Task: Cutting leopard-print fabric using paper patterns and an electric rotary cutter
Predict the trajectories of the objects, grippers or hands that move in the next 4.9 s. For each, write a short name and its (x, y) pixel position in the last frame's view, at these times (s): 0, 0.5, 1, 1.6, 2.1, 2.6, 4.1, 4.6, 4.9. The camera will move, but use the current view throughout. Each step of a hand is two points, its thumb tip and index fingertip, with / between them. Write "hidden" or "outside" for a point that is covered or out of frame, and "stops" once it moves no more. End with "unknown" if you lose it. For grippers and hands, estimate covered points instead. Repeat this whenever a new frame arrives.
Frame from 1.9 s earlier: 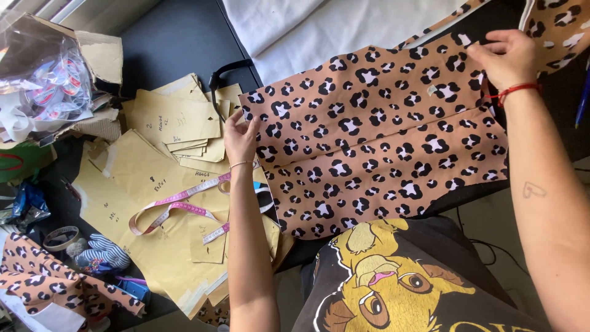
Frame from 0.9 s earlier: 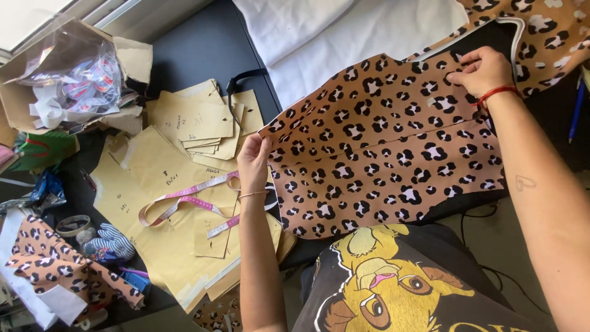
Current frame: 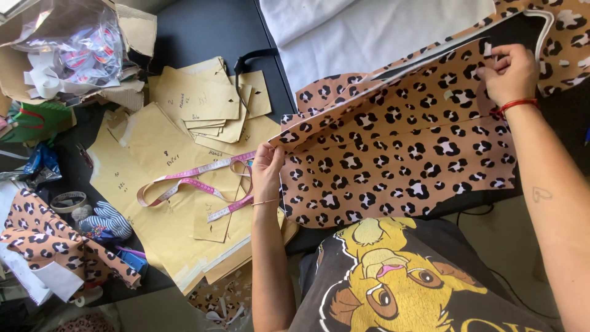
leopard-print cut fabric pieces with white backing: (383, 101) (400, 170) (391, 180) (394, 178) (413, 160) (440, 134) (413, 130) (421, 108) (397, 116)
left hand: (281, 146)/(279, 150) (282, 210)/(287, 207) (276, 223)/(287, 211) (291, 189)/(281, 186) (301, 189)/(288, 177) (296, 187)/(290, 174) (312, 165)/(297, 170) (290, 147)/(286, 149) (294, 149)/(286, 142)
right hand: (481, 65)/(493, 52) (540, 150)/(538, 148) (522, 171)/(516, 164) (503, 169)/(520, 160) unknown

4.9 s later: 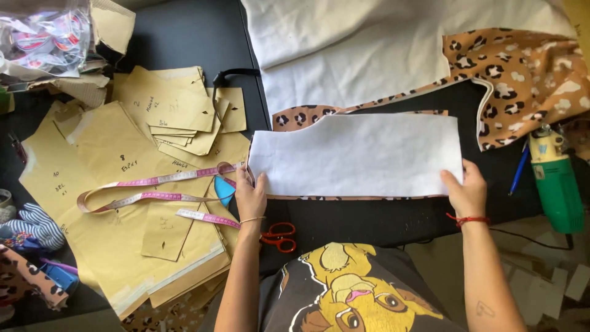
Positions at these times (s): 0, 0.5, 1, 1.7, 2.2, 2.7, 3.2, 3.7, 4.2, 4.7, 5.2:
leopard-print cut fabric pieces with white backing: (358, 157) (356, 158) (357, 155) (380, 153) (373, 153) (365, 153) (359, 157) (358, 158) (363, 156) (360, 179) (376, 177)
left hand: (261, 176)/(253, 169) (261, 180)/(248, 164) (251, 164)/(241, 152) (251, 167)/(240, 165) (259, 170)/(251, 171) (262, 170)/(249, 162) (255, 175)/(256, 164) (253, 177)/(248, 163) (269, 160)/(261, 160) (267, 197)/(272, 204) (263, 199)/(250, 192)
right hand: (444, 173)/(455, 161) (450, 166)/(460, 154) (462, 169)/(458, 168) (470, 165)/(471, 154) (444, 175)/(455, 172) (442, 180)/(454, 176) (449, 181)/(458, 179) (441, 177)/(452, 173) (439, 135)/(450, 134) (477, 197)/(460, 193) (445, 171)/(459, 168)

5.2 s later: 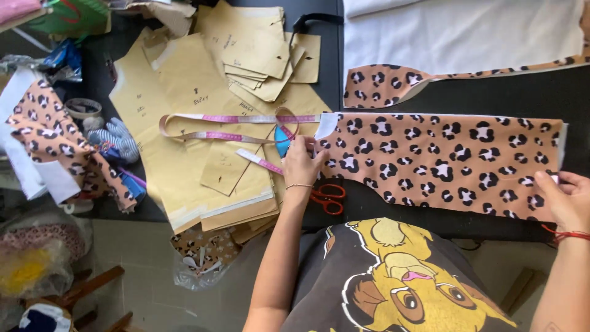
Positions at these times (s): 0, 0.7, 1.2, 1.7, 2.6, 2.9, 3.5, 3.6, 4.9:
leopard-print cut fabric pieces with white backing: (441, 163) (443, 163) (432, 157) (431, 158) (465, 157) (450, 150) stops
blue and white pen: outside outside outside outside (538, 176) (503, 167) (466, 180) (459, 191) (469, 184)
stack of large tan paper patterns: (207, 134) (207, 134) (207, 134) (207, 134) (207, 134) (207, 134) (207, 134) (207, 134) (183, 139)
left hand: (325, 153)/(312, 144) (323, 154)/(314, 154) (320, 160)/(329, 139) (331, 157)/(321, 157) (467, 169)/(473, 131) (407, 183)/(415, 161) (295, 204)/(295, 189) (274, 217)/(280, 191) (195, 183)/(185, 171)
right hand: (538, 171)/(557, 172) (525, 173)/(549, 175) (537, 177)/(571, 171) outside (527, 162)/(530, 139) (494, 156)/(497, 134) (447, 163)/(449, 141) (438, 167)/(439, 147) (442, 164)/(446, 149)

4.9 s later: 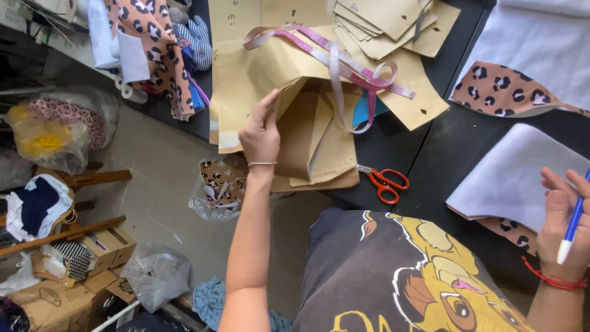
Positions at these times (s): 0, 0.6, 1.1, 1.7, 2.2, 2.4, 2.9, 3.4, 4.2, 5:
blue and white pen: (574, 221) outside outside outside outside outside outside outside outside outside
stack of large tan paper patterns: (288, 60) (350, 59) stops
left hand: (277, 110)/(277, 93) (413, 192)/(429, 185) (510, 226)/(523, 223) (552, 265)/(564, 269) outside outside outside outside outside (443, 253)/(451, 239)
right hand: (556, 190)/(566, 176) outside outside outside outside outside outside outside outside outside

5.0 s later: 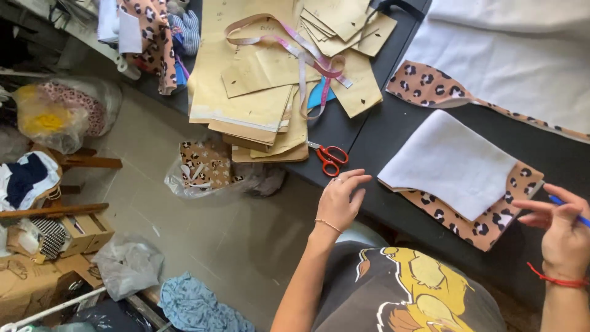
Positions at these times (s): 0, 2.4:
stack of large tan paper patterns: (249, 74) (217, 51)
left hand: (361, 190)/(368, 177) (266, 81)/(249, 76)
right hand: (574, 198)/(547, 185) (534, 191)/(523, 182)

